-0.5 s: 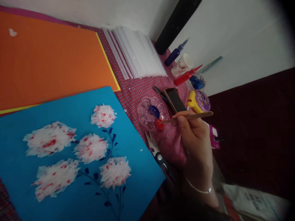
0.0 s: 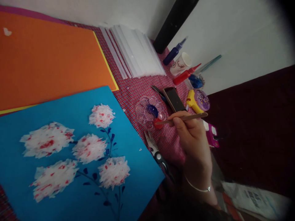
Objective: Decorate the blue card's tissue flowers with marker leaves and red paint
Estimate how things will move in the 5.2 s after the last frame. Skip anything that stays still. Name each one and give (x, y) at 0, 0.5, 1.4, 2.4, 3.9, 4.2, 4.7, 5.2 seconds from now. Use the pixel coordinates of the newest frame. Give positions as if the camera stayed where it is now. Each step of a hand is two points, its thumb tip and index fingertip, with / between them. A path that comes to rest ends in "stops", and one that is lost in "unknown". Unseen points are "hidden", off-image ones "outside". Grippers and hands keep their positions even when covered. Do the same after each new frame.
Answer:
thin wooden paint stick: (183, 118) (184, 112) (181, 105) (175, 109) (174, 113) (178, 114) (175, 112) (174, 112)
right hand: (175, 118)/(168, 120) (184, 114)/(173, 111) (180, 109)/(170, 106) (173, 113)/(164, 110) (173, 116)/(164, 114) (178, 116)/(168, 113) (173, 114)/(165, 112) (171, 115)/(162, 113)

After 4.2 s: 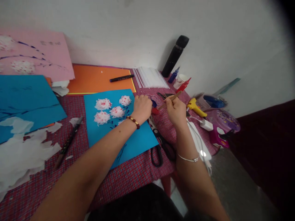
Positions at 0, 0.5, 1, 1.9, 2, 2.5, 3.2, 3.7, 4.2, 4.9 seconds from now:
right hand: (168, 99)/(164, 102) (165, 99)/(162, 102) (163, 99)/(159, 101) (162, 98)/(159, 101) (162, 98)/(159, 102) (167, 100)/(163, 104) (170, 100)/(167, 103) (168, 100)/(164, 103) stops

